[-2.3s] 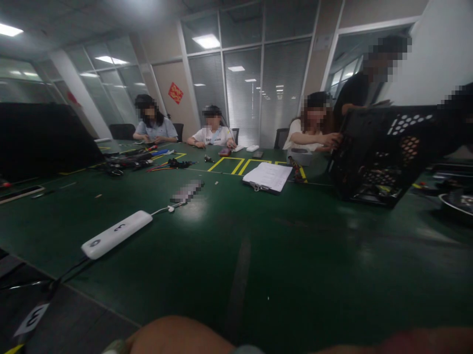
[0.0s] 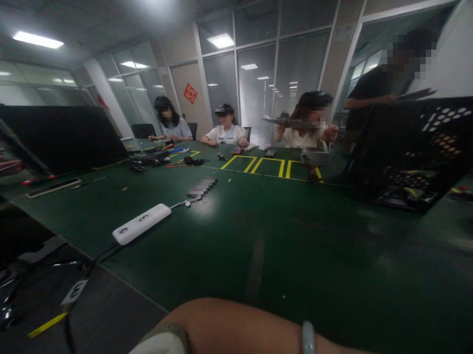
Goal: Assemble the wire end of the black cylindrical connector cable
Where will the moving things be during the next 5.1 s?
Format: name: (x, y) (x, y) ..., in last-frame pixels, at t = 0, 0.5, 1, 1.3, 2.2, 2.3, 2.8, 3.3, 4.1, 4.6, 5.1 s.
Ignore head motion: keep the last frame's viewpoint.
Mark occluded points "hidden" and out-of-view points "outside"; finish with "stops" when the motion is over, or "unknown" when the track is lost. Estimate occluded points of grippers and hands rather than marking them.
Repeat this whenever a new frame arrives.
black cylindrical connector with cable: hidden hidden (330, 250) (287, 233) (277, 227) (277, 229) (275, 227) (276, 227) stops

